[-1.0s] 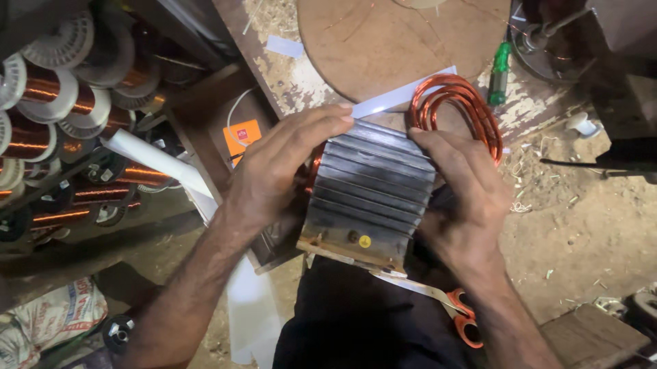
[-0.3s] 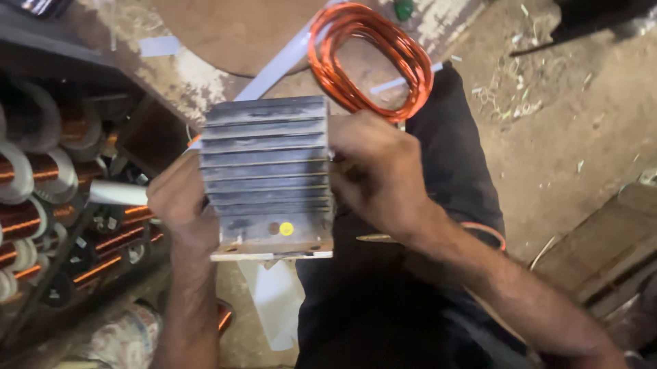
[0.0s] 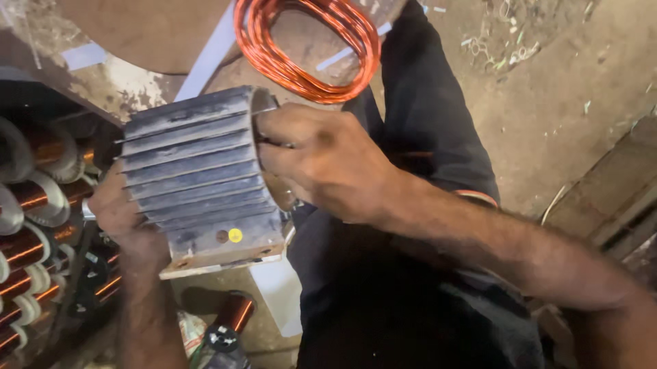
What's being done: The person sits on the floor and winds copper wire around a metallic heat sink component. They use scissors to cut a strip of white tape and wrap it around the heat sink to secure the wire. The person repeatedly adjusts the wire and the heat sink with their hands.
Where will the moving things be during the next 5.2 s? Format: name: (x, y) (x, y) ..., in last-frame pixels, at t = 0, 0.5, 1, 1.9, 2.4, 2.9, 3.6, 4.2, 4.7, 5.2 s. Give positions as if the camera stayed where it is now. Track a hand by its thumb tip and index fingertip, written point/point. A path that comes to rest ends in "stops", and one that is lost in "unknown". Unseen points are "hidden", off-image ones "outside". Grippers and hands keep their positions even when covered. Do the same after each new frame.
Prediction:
gray finned metal motor housing: (205, 179) (201, 180) (199, 182) (225, 180) (220, 177) (212, 169) (206, 174) (238, 177) (216, 174) (217, 172)
left hand: (177, 185)/(179, 172) (140, 173)/(147, 170) (135, 166)/(147, 167) (195, 170)/(189, 144) (190, 165)/(189, 142) (181, 156)/(166, 136) (164, 155)/(149, 111) (194, 189)/(177, 148) (174, 189)/(165, 155) (169, 187)/(158, 149)
right hand: (280, 173)/(254, 147) (285, 139)/(276, 121) (287, 146)/(276, 130) (287, 165)/(245, 141) (288, 156)/(265, 141) (283, 150)/(255, 133) (268, 160)/(223, 142) (275, 156)/(243, 133) (278, 181)/(238, 156) (270, 149)/(233, 123)

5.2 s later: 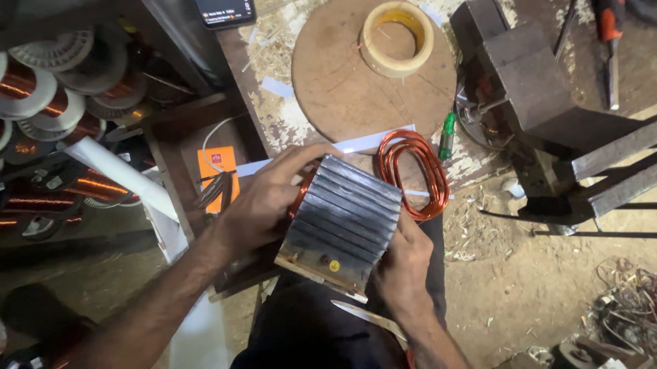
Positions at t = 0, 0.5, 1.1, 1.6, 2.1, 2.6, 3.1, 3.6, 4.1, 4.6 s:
gray finned metal motor housing: (342, 225) (345, 226) (341, 225) (341, 215) (347, 205) (348, 202) (359, 211) (363, 204) (335, 199) (340, 208)
left hand: (321, 215)/(337, 192) (319, 208)/(335, 180) (314, 197)/(328, 168) (323, 196)/(333, 172) (338, 178)/(350, 149) (334, 163)/(333, 138) (343, 180)/(346, 149) (364, 187)/(353, 148) (322, 149)/(329, 145) (317, 168)/(322, 139)
right hand: (369, 234)/(370, 207) (377, 238)/(373, 209) (362, 238)/(362, 212) (369, 228)/(370, 207) (382, 230)/(390, 213) (395, 221)/(394, 209) (395, 214)/(399, 201) (380, 217)/(387, 197) (387, 217)/(382, 207) (400, 220)/(411, 206)

